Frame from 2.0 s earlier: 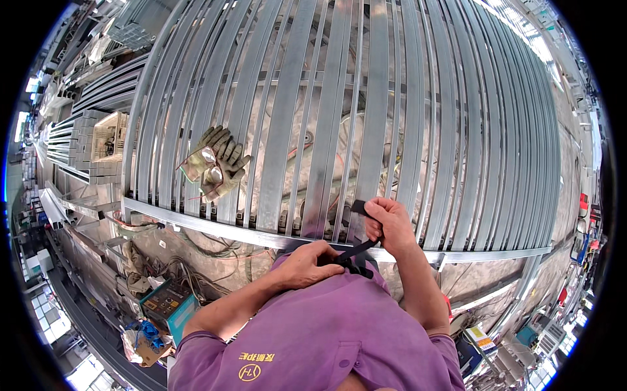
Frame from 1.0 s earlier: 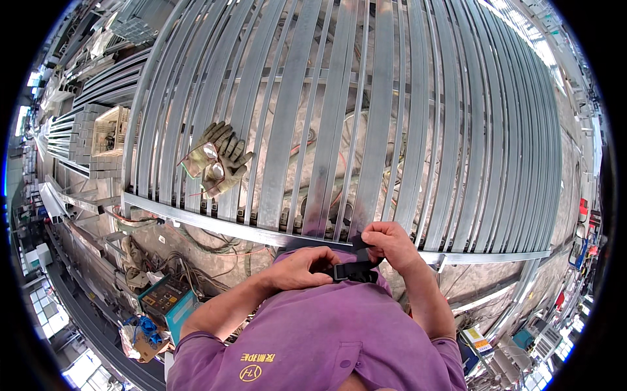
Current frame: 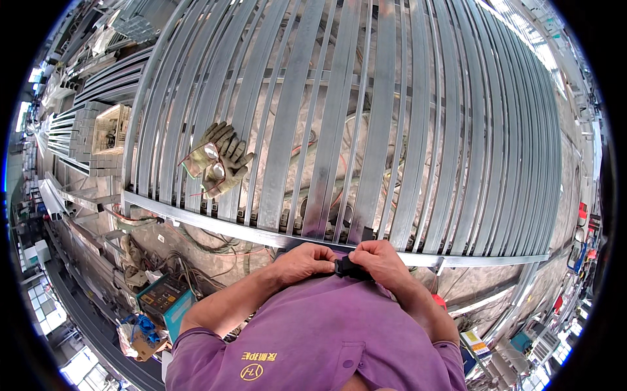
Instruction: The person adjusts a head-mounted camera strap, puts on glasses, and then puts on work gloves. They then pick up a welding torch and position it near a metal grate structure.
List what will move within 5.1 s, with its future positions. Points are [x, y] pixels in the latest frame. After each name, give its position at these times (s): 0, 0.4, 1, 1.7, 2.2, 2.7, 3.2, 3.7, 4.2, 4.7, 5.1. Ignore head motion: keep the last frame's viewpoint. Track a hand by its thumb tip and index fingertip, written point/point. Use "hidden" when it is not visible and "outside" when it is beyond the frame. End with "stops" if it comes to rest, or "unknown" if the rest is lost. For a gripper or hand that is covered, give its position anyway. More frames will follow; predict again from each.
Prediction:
right hand: [352, 255]/[354, 266] [347, 256]/[350, 264] [347, 257]/[350, 263] [346, 258]/[353, 265] [348, 256]/[355, 262] [351, 257]/[356, 263] [351, 258]/[354, 263] [347, 257]/[354, 263] [349, 269]/[349, 261] stops

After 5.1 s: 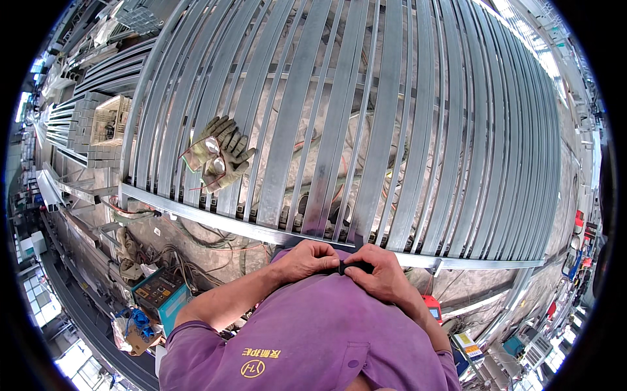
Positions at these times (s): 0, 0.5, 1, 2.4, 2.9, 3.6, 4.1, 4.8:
left hand: [338, 261]/[337, 265] [338, 258]/[337, 263] [338, 257]/[337, 264] [335, 255]/[333, 251] [337, 255]/[334, 249] [258, 249]/[255, 246] [308, 272]/[315, 265] [341, 280]/[339, 269]
right hand: [350, 272]/[349, 264] [348, 264]/[347, 260] [343, 275]/[345, 263] [341, 260]/[343, 249] [344, 253]/[338, 249] [337, 263]/[334, 247] [397, 243]/[392, 242] [395, 243]/[389, 249]

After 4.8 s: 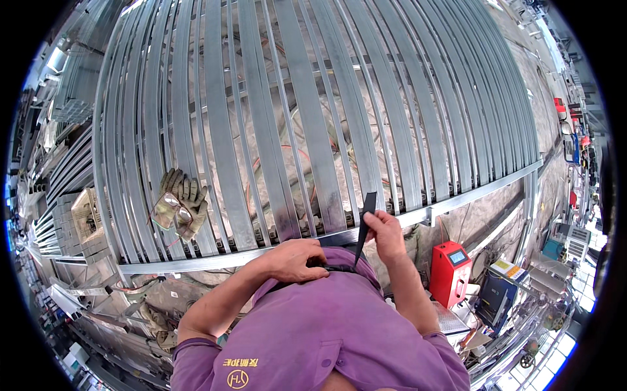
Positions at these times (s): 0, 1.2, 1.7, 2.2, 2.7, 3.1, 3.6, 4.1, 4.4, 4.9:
red-framed glasses: [177, 209] [177, 209] [177, 209] [177, 209] [254, 211] [298, 217] [310, 210] [268, 268] [230, 329] outside
left hand: [325, 274]/[321, 264] [277, 251]/[267, 257] [254, 231]/[246, 228] [193, 240]/[185, 239] [242, 229]/[240, 235] [293, 233]/[289, 234] [285, 228]/[262, 197] [209, 269]/[192, 251] [194, 341]/[160, 317] outside
right hand: [367, 215]/[365, 223] [348, 245]/[351, 254] [377, 229]/[376, 231] [357, 222]/[358, 225] [298, 218]/[298, 190] [315, 220]/[314, 211] [347, 198]/[338, 198] [345, 245]/[323, 220] [366, 311]/[323, 263] outside/[339, 377]

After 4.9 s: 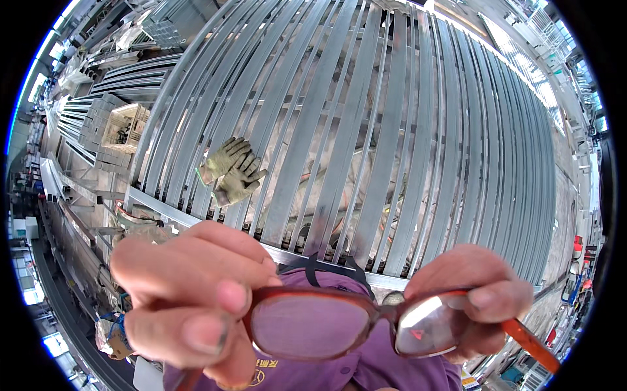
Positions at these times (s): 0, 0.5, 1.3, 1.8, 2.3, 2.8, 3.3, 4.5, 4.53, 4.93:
olive work glove with green cuff: [221, 160] [221, 160] [230, 158] [244, 158] [317, 234] [326, 229] [315, 222] [314, 174] [315, 181] [335, 190]
left hand: [264, 383]/[222, 321] outside [218, 169]/[214, 175] [269, 193]/[267, 186] [325, 262]/[322, 258] [333, 244]/[325, 239] [335, 221]/[339, 233] [318, 188]/[325, 179] [318, 192]/[325, 185] [324, 196]/[332, 185]
right hand: [490, 353]/[472, 292] outside/[546, 342] [374, 238]/[374, 229] [342, 227]/[343, 220] [333, 243]/[336, 239] [336, 228]/[338, 225] [331, 219]/[335, 221] [337, 200]/[338, 202] [332, 204]/[334, 205] [321, 220]/[325, 217]

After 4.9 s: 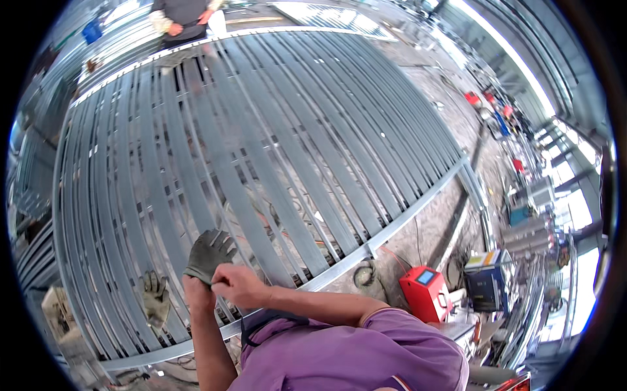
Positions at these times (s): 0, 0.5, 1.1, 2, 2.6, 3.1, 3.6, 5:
olive work glove with green cuff: [209, 255] [218, 244] [237, 266] [243, 258] [234, 262] [218, 261] [212, 271] [198, 314]
olive work glove: [155, 299] [155, 299] [155, 299] [155, 299] [155, 299] [155, 299] [155, 299] [210, 285]
left hand: [206, 265]/[206, 252] [211, 234]/[218, 218] [245, 293]/[246, 272] [237, 257]/[239, 241] [241, 247]/[236, 230] [203, 233]/[224, 222] [206, 242]/[216, 234] [207, 290]/[211, 286]
right hand: [217, 285]/[219, 281] [228, 285]/[233, 280] [235, 293]/[245, 285] [242, 304]/[245, 302] [250, 293]/[255, 289] [237, 302]/[244, 298] [234, 310]/[241, 305] [206, 305]/[202, 300]

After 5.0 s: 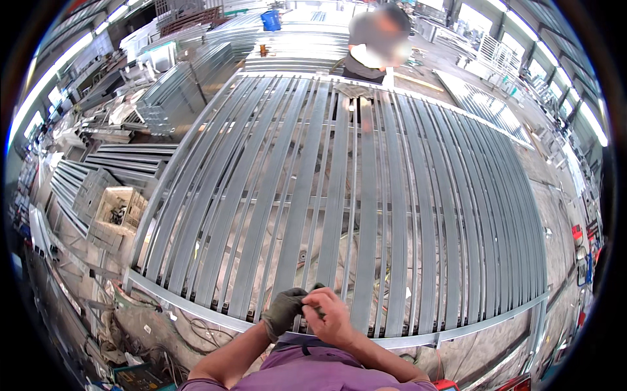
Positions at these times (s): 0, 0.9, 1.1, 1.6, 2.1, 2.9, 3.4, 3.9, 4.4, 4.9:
olive work glove with green cuff: [283, 310] [314, 325] [315, 324] [324, 334] [314, 357] [296, 362] [217, 357] [199, 344] [214, 329] [190, 314]
olive work glove: [317, 296] [322, 281] [322, 292] [325, 291] [321, 322] [296, 344] [203, 324] [195, 306] [215, 290] [198, 283]
left hand: [308, 298]/[311, 297] [337, 318]/[334, 317] [339, 317]/[337, 315] [343, 330]/[342, 327] [345, 351]/[327, 346] [312, 366]/[307, 362] [227, 355]/[226, 352] [213, 334]/[210, 327] [233, 327]/[230, 327] [205, 320]/[205, 318]
right hand: [309, 309]/[309, 303] [351, 296]/[337, 278] [336, 295]/[330, 287] [325, 278]/[312, 274] [313, 327]/[305, 311] [290, 360]/[278, 340] [188, 327]/[184, 316] [186, 317]/[170, 301] [202, 271]/[191, 276] [190, 267]/[183, 263]

